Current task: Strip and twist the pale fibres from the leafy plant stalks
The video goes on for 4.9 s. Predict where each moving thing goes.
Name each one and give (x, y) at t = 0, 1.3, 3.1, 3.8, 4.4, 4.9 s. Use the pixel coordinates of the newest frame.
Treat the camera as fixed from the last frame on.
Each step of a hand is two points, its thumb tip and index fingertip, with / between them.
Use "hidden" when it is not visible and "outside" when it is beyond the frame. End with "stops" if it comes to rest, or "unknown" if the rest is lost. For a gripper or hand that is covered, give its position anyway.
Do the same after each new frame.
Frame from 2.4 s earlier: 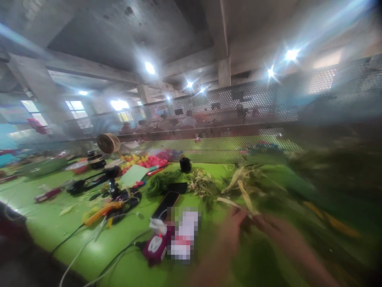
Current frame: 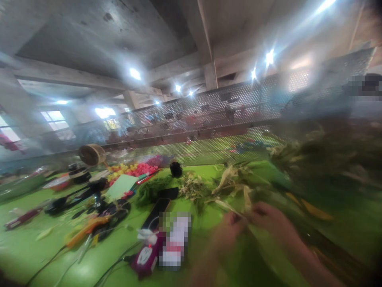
plant stalk with long pale leaves: (248, 218) (237, 208) (246, 216) (249, 219) (246, 216) (242, 212)
left hand: (249, 220)/(249, 219) (232, 206)/(235, 211) unknown
right hand: (249, 213)/(251, 219) (250, 212)/(248, 205) (248, 210)/(248, 215) (248, 212)/(249, 216) (248, 211)/(249, 216) (250, 210)/(248, 208)

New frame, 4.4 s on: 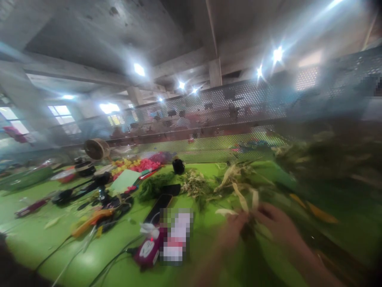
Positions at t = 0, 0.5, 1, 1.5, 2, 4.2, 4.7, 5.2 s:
plant stalk with long pale leaves: (249, 215) (245, 211) (243, 211) (248, 214) (251, 217) (246, 212) (251, 217) (246, 218)
left hand: (246, 212)/(251, 219) (240, 206)/(243, 213) (238, 206)/(240, 213) (249, 215)/(250, 218) (255, 221)/(257, 226) (243, 209)/(245, 215) (253, 221)/(255, 226) unknown
right hand: (252, 210)/(252, 216) (254, 209)/(251, 208) (249, 213)/(246, 213) (251, 211)/(253, 219) (253, 211)/(254, 217) (251, 210)/(251, 214) (255, 208)/(256, 212) (247, 221)/(243, 216)

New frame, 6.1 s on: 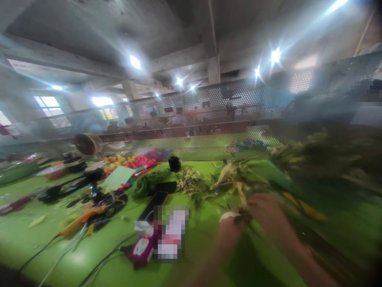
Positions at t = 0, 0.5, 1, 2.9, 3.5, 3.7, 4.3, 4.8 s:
left hand: (248, 218)/(249, 220) (255, 223)/(255, 225) unknown
right hand: (250, 207)/(248, 207) (249, 207)/(248, 209) (249, 205)/(248, 208) (239, 215)/(242, 222) (245, 211)/(248, 215) (246, 210)/(248, 215) (245, 210)/(246, 208) (248, 208)/(251, 213)

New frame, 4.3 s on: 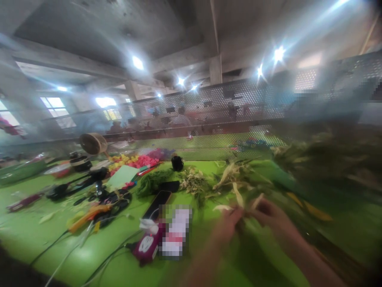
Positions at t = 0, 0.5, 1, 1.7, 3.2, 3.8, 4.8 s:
left hand: (244, 207)/(247, 213) (246, 210)/(247, 216) (246, 211)/(246, 210) (246, 213)/(246, 211) (241, 206)/(244, 206) (245, 212)/(248, 210) (249, 213)/(249, 211)
right hand: (249, 209)/(249, 208) (252, 207)/(255, 212) (254, 206)/(256, 209) (252, 207)/(251, 209) (247, 209)/(250, 218) (250, 208)/(249, 211) (249, 208)/(249, 212)

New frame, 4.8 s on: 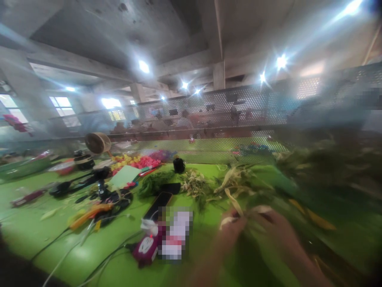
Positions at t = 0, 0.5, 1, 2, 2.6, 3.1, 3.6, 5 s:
right hand: (251, 213)/(250, 217) (256, 213)/(255, 218) (258, 210)/(256, 216) (253, 211)/(253, 217) (253, 214)/(252, 214) (257, 208)/(253, 204) (256, 213)/(256, 218) (244, 233)/(237, 229)

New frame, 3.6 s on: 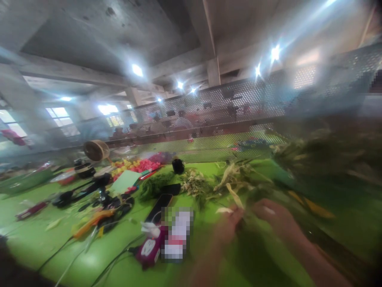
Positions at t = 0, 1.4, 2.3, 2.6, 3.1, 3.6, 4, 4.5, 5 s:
plant stalk with long pale leaves: (244, 210) (238, 209) (236, 205) (235, 205) (245, 208) (240, 207) (241, 207) (239, 207) (238, 206)
left hand: (243, 209)/(245, 217) (243, 215)/(242, 218) (237, 203)/(240, 209) (235, 203)/(238, 208) (247, 215)/(252, 216) (241, 207)/(242, 213) (245, 212)/(247, 216) (242, 209)/(244, 212) (238, 206)/(240, 210)
right hand: (254, 207)/(254, 213) (242, 229)/(236, 226) (246, 214)/(243, 208) (246, 219)/(242, 213) (250, 210)/(251, 210) (246, 212)/(249, 210) (250, 214)/(249, 213) (248, 212)/(249, 208) (245, 215)/(246, 212)

